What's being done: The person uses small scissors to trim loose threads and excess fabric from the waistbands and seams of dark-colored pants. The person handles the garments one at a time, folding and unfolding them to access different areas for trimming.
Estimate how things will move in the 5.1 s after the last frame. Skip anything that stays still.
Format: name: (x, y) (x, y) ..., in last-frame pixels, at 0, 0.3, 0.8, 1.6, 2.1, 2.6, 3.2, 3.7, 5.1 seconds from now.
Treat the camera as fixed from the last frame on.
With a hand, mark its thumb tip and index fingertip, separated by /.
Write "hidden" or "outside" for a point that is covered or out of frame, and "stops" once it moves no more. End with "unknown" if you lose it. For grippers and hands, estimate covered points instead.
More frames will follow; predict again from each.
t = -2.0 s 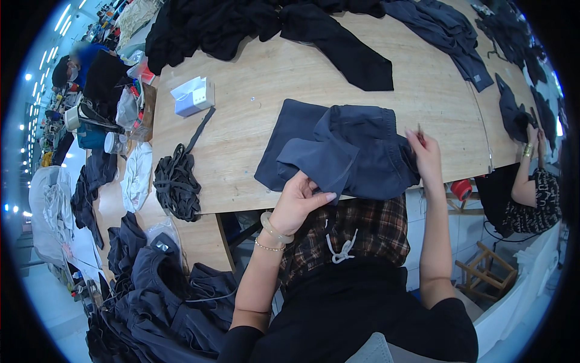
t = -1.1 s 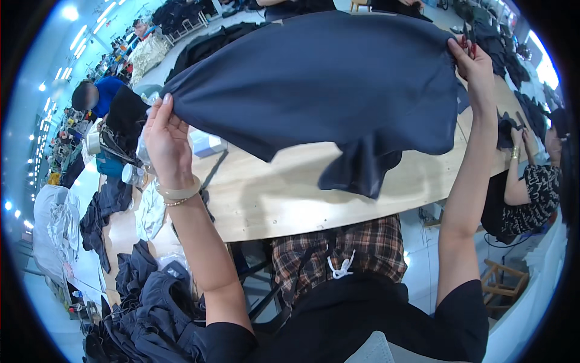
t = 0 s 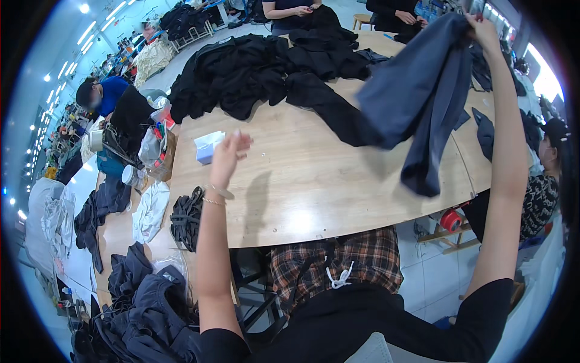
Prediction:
blue-gray pants: (424, 91) (432, 63) (422, 83) stops
black pants: (331, 107) (331, 107) (315, 126) (303, 137) (300, 168) (297, 169) (304, 197) (319, 192) hidden
red-handled thread snips: hidden hidden hidden (392, 122) (429, 159) (488, 247) (344, 154) (378, 105) (348, 194)
left hand: (235, 132)/(245, 138) (260, 188)/(251, 179) (265, 189)/(253, 177) (229, 165)/(232, 153) (259, 211)/(262, 203) (340, 213)/(331, 195) (261, 182)/(256, 175) (276, 197)/(274, 191) unknown
right hand: (462, 9)/(463, 16) (418, 37)/(419, 37) (321, 185)/(314, 175) (370, 131)/(371, 129) (463, 252)/(456, 266) (476, 268)/(466, 286) (338, 162)/(335, 164) (366, 118)/(364, 122) (344, 200)/(353, 188)

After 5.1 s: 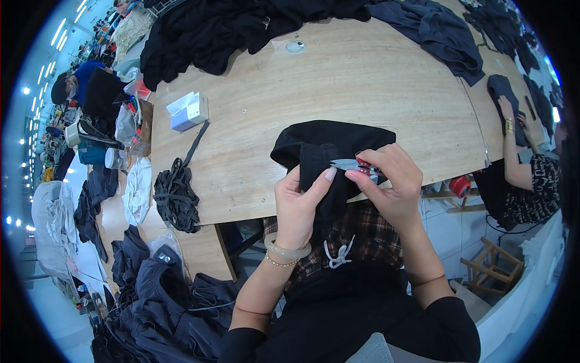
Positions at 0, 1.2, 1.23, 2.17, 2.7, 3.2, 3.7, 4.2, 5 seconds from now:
black pants: hidden (328, 151) (327, 151) (319, 164) (321, 164) (320, 171) (316, 151) (293, 150) (313, 165)
red-handled thread snips: (355, 166) (359, 178) (360, 177) (331, 187) (333, 195) (402, 114) (301, 47) (395, 63) (404, 78)
right hand: (349, 173)/(362, 158) (339, 178)/(341, 169) (339, 176)/(342, 170) (332, 198)/(333, 176) (318, 190)/(316, 181) (379, 116)/(378, 123) (301, 68)/(299, 76) (386, 86)/(382, 84) (398, 108)/(390, 101)

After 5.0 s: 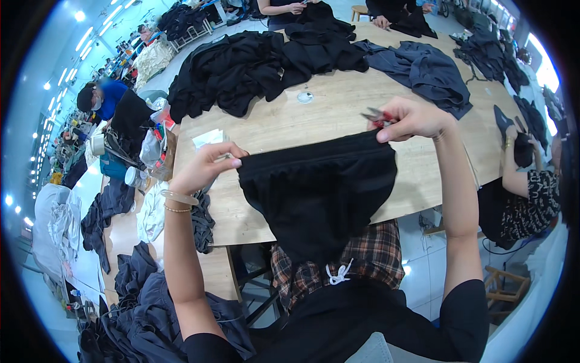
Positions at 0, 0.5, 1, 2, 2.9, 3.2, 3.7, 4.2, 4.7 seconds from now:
black pants: (317, 191) (338, 193) (334, 189) (335, 190) (336, 193) (339, 189) (337, 195) (339, 195) (334, 193)
red-handled thread snips: (381, 118) (335, 124) (354, 180) (351, 183) (358, 173) (339, 192) (338, 180) (398, 144) (347, 191)
left hand: (243, 164)/(241, 162) (334, 183)/(335, 174) (325, 186)/(325, 177) (330, 191)/(330, 180) (331, 200)/(331, 187) (327, 211)/(326, 200) stops
right hand: (376, 140)/(372, 137) (327, 142)/(328, 143) (347, 187)/(355, 174) (345, 193)/(356, 178) (345, 185)/(354, 173) (324, 191)/(326, 187) (328, 183)/(329, 181) (388, 146)/(391, 143) (342, 197)/(346, 175)

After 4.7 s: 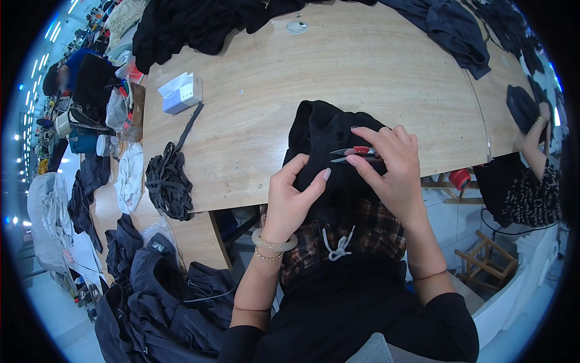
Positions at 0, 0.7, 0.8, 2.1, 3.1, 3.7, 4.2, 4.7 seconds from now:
red-handled thread snips: (357, 154) (349, 180) (351, 178) (316, 166) (326, 154) (334, 153) (321, 165) (319, 166)
left hand: (326, 174)/(325, 164) (325, 171)/(322, 168) (324, 171)/(321, 168) (286, 164)/(288, 165) (279, 186)/(268, 168) (295, 184)/(285, 159) stops
right hand: (350, 161)/(358, 132) (338, 173)/(336, 154) (338, 169)/(336, 155) (312, 176)/(323, 162) (317, 168)/(325, 155) (318, 153)/(318, 151) (320, 174)/(322, 157) (319, 176)/(320, 159)

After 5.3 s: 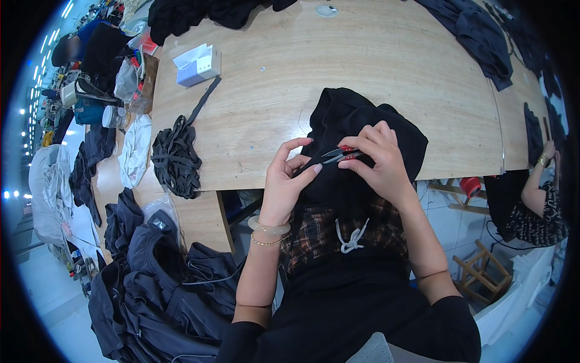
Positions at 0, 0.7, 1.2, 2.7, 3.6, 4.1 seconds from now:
red-handled thread snips: (351, 145) (361, 135) (344, 153) (335, 154) (354, 157) (353, 144)
left hand: (319, 169)/(311, 140) (319, 168)/(312, 143) (315, 162)/(306, 141) (305, 152)/(304, 153) (314, 171)/(309, 146) (321, 161)/(315, 129)

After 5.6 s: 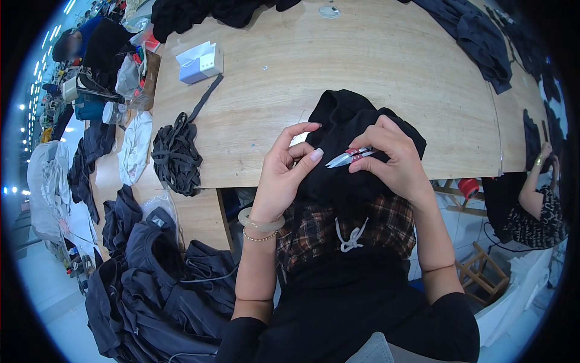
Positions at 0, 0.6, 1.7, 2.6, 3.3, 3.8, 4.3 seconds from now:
red-handled thread snips: (351, 156) (358, 132) (341, 130) (338, 138) (332, 139) (339, 135) (359, 122)
left hand: (320, 154)/(316, 126) (324, 168)/(312, 128) (317, 160)/(312, 143) (302, 140)/(301, 143) (305, 139)/(302, 143) (291, 137)/(293, 142) (309, 151)/(307, 147)
right hand: (349, 170)/(356, 151) (336, 152)/(334, 126) (327, 141)/(333, 149) (341, 146)/(348, 132) (337, 147)/(342, 136) (339, 144)/(347, 129) (351, 131)/(360, 120)

